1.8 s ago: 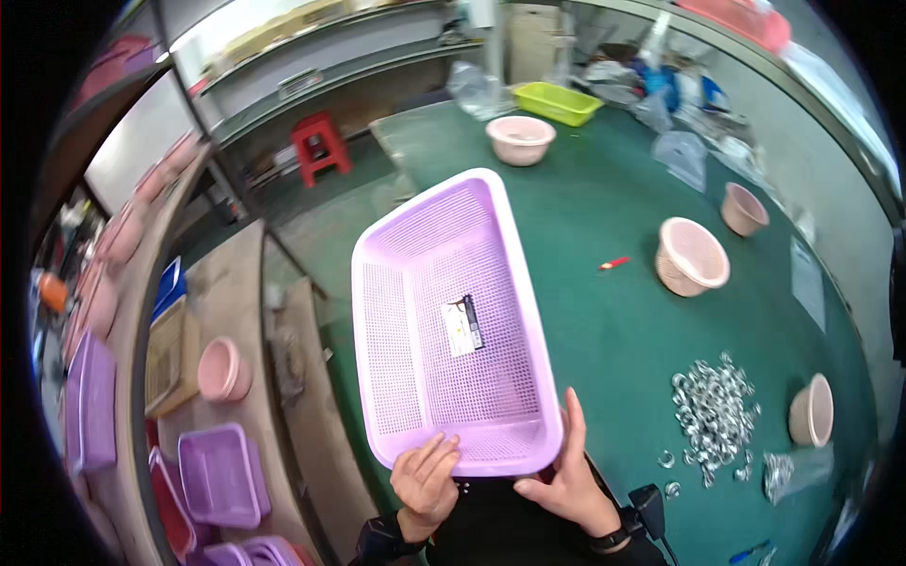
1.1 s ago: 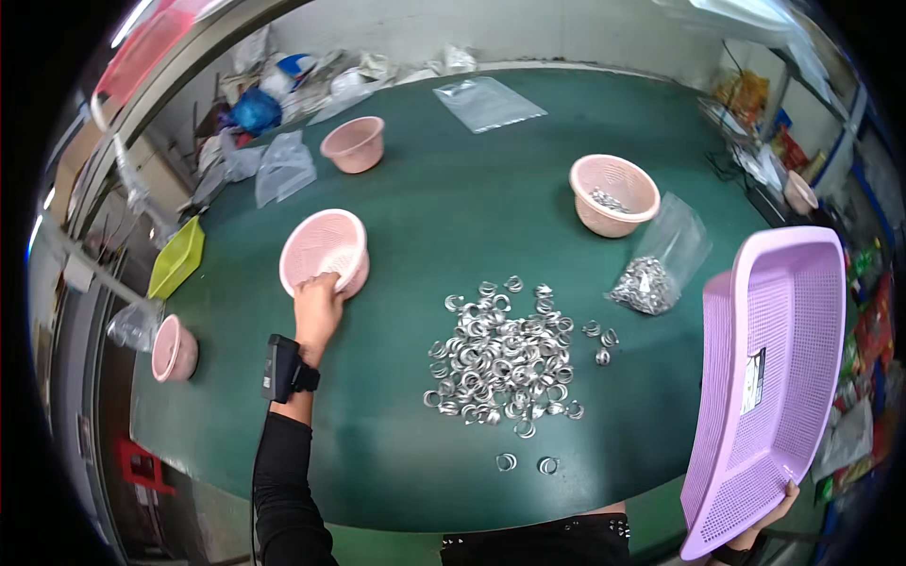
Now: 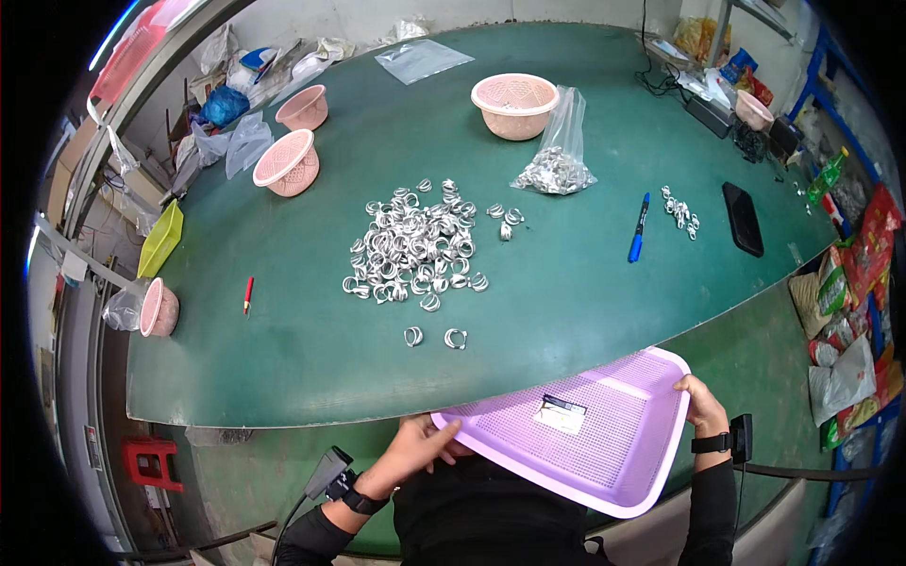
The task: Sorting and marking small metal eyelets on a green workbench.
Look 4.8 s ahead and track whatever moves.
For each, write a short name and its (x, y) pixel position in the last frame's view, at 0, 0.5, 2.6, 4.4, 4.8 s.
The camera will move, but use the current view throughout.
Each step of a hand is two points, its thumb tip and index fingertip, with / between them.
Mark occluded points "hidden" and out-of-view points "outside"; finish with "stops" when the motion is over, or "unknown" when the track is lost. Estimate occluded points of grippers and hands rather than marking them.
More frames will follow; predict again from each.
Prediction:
purple rectangular plastic basket: (573, 424) (462, 440) hidden hidden hidden
left hand: (455, 422)/(454, 431) (404, 492)/(416, 494) unknown
right hand: (673, 384)/(656, 379) (599, 414)/(593, 403) (827, 422)/(868, 404) unknown

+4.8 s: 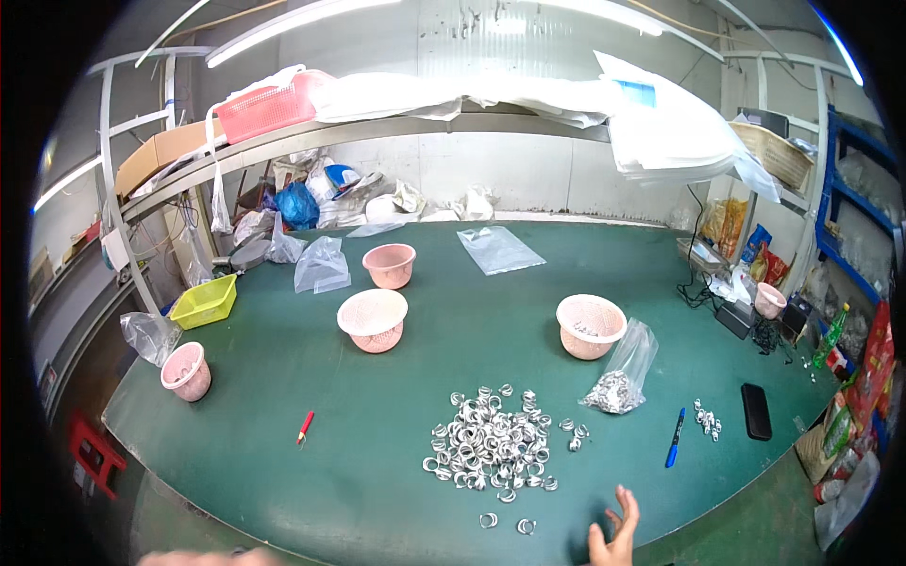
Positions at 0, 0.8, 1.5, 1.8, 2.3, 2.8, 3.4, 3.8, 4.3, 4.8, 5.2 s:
silver metal ring: hidden hidden hidden (499, 546) (496, 556) outside outside outside hidden hidden hidden
silver metal ring: hidden hidden (535, 548) (538, 553) (529, 546) outside outside outside hidden hidden hidden
silver metal ring: hidden hidden hidden hidden hidden (475, 540) (475, 540) (475, 540) (475, 540) (487, 550) (498, 561)
silver metal ring: hidden hidden hidden hidden hidden (537, 534) (537, 534) (537, 534) (537, 534) (543, 548) (534, 561)
right hand: (597, 524)/(628, 488) (514, 527)/(512, 499) (535, 561)/(542, 538) outside/(542, 542) (525, 561)/(530, 535) outside/(524, 556) outside/(523, 561) outside/(532, 563) (562, 564)/(569, 552) outside/(546, 546) outside/(533, 558)

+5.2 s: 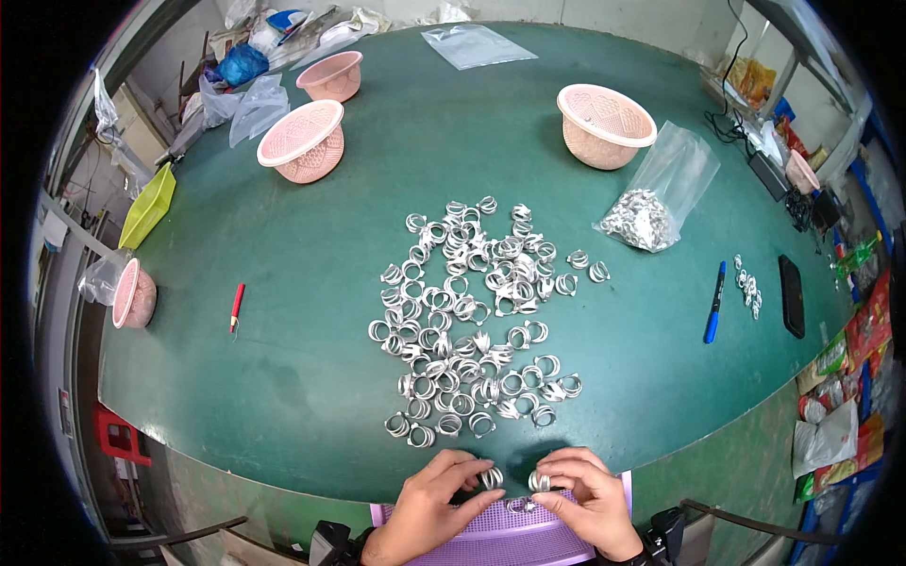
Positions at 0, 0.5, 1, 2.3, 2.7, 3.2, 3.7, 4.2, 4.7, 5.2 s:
silver metal ring: (491, 478) (504, 512) hidden hidden hidden hidden hidden hidden hidden hidden
silver metal ring: (539, 481) (521, 510) hidden hidden hidden hidden hidden hidden hidden hidden
silver metal ring: (481, 423) (481, 423) (481, 423) (511, 500) (511, 504) hidden hidden hidden hidden hidden
silver metal ring: (542, 416) (542, 416) (542, 416) (532, 503) (540, 504) hidden hidden hidden hidden hidden
silver metal ring: hidden hidden hidden (466, 427) (466, 427) (473, 427) (480, 458) (491, 485) hidden hidden
silver metal ring: hidden hidden hidden (509, 408) (509, 408) (509, 408) (518, 467) (519, 486) hidden hidden
silver metal ring: hidden hidden hidden hidden hidden hidden (422, 435) (422, 435) (422, 435) (463, 469)
silver metal ring: hidden hidden hidden hidden hidden hidden (525, 402) (525, 402) (525, 402) (507, 459)
left hand: (494, 494)/(484, 469) (494, 518)/(492, 485) (486, 485)/(480, 462) (509, 521)/(507, 474) (511, 528)/(498, 462) (476, 457)/(464, 430) (480, 489)/(478, 472) (488, 493)/(492, 458) (435, 473)/(430, 456) (467, 486)/(462, 462)
right hand: (534, 500)/(538, 468) (522, 523)/(528, 509) (554, 453)/(572, 435) (529, 521)/(537, 495) (537, 517)/(554, 498) (523, 442)/(537, 418) (530, 483)/(525, 456) (514, 505)/(520, 472) (535, 442)/(548, 422) (506, 472)/(514, 431)

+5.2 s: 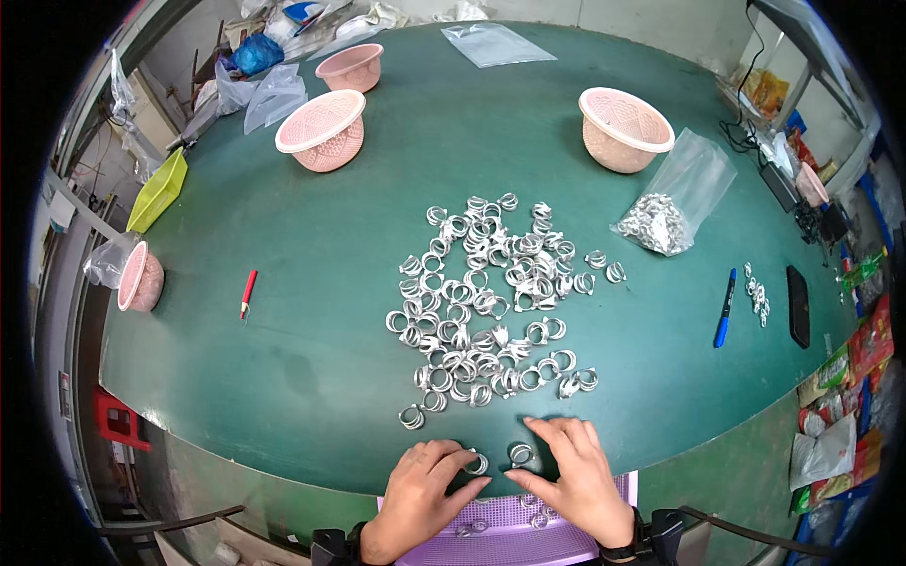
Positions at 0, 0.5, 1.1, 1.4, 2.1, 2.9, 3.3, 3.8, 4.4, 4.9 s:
silver metal ring: (476, 463) (504, 486) (513, 500) hidden hidden hidden hidden hidden hidden hidden
silver metal ring: (521, 454) (525, 485) (527, 500) hidden hidden hidden hidden hidden hidden hidden
silver metal ring: (412, 416) (412, 416) (412, 416) (412, 416) (507, 461) (519, 489) hidden hidden hidden hidden
silver metal ring: (568, 386) (568, 386) (568, 386) (568, 386) (557, 462) (556, 482) hidden hidden hidden hidden
silver metal ring: hidden hidden hidden hidden (454, 411) (454, 411) (454, 411) (473, 449) (503, 498) hidden
silver metal ring: hidden hidden hidden hidden (570, 377) (570, 377) (570, 377) (557, 426) (525, 496) hidden
left hand: (478, 481)/(475, 456) (492, 487)/(495, 466) (498, 519)/(491, 458) (474, 531)/(485, 511) (507, 478)/(510, 449) (520, 512)/(515, 494) (469, 490)/(460, 465) (469, 450)/(469, 437) (497, 493)/(491, 490) (469, 501)/(483, 489)
right hand: (519, 468)/(529, 426) (515, 501)/(525, 465) (527, 520)/(532, 495) (551, 521)/(549, 495) (559, 469)/(546, 446) (557, 480)/(540, 467) (577, 465)/(571, 448) (552, 445)/(560, 435) (521, 516)/(527, 478) (563, 478)/(554, 461)

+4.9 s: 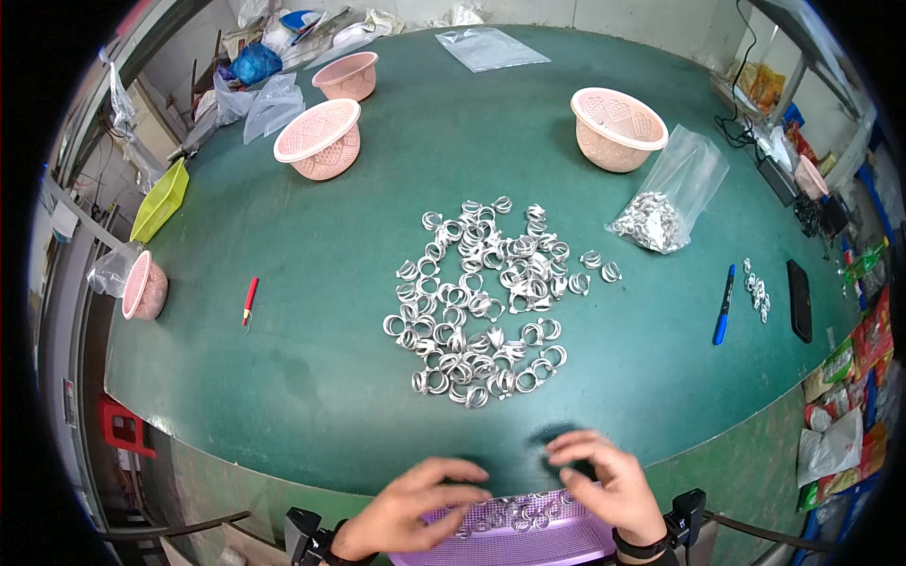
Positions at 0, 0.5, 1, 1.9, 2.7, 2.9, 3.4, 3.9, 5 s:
silver metal ring: hidden (495, 427) (486, 461) hidden hidden hidden hidden hidden hidden
silver metal ring: hidden (540, 438) (560, 446) hidden hidden hidden hidden hidden hidden
silver metal ring: hidden hidden (514, 437) (514, 437) (514, 478) (511, 493) (512, 521) hidden hidden
silver metal ring: hidden hidden (564, 424) (564, 424) (542, 474) (534, 489) (529, 520) hidden hidden
left hand: (467, 501)/(480, 488) (482, 456)/(488, 438) (490, 483)/(483, 466) (488, 530)/(526, 507) (511, 492)/(510, 461) (509, 498)/(510, 471) (503, 519)/(514, 506) (477, 436)/(478, 416) (472, 476)/(477, 448)
right hand: (561, 478)/(551, 461) (535, 452)/(534, 417) (559, 463)/(565, 438) (552, 518)/(550, 492) (533, 501)/(545, 459) (526, 514)/(538, 471) (534, 525)/(534, 505) (524, 466)/(530, 453) (544, 485)/(541, 462)

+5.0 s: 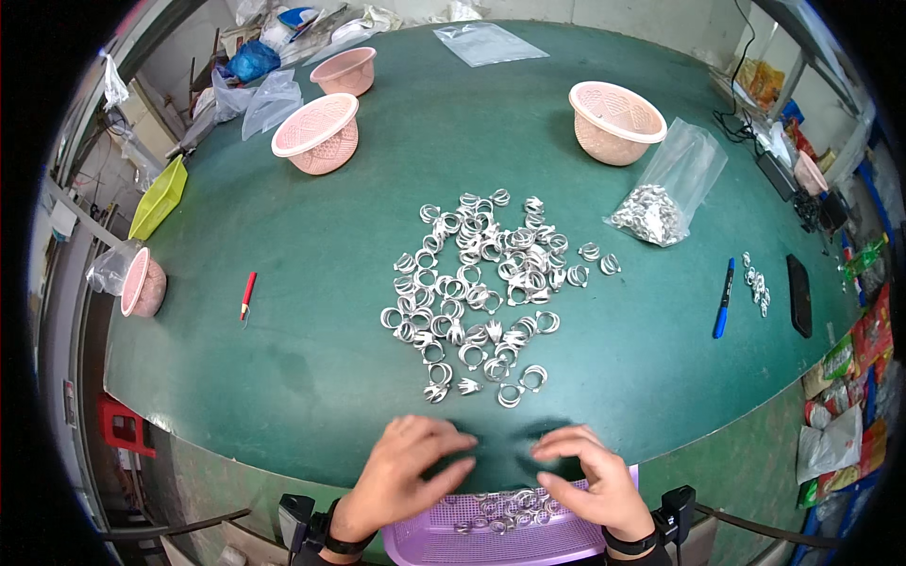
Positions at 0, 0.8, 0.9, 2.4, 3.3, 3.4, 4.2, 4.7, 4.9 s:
silver metal ring: (469, 386) (462, 472) (462, 470) (502, 488) (510, 485) (510, 486) (506, 486) hidden hidden
silver metal ring: (510, 395) (525, 453) (526, 453) (521, 487) (526, 483) (526, 483) (529, 483) hidden hidden
left hand: (467, 471)/(472, 443) (460, 482)/(460, 448) (462, 484)/(455, 448) (504, 507)/(508, 467) (504, 493)/(518, 468) (503, 493)/(518, 471) (512, 502)/(504, 459) (451, 501)/(457, 456) (399, 389)/(380, 313)
right hand: (540, 480)/(536, 457) (516, 476)/(523, 451) (514, 476)/(523, 450) (521, 511)/(536, 475) (517, 504)/(540, 472) (517, 504)/(540, 472) (527, 507)/(552, 456) (564, 497)/(560, 461) (608, 368)/(610, 341)

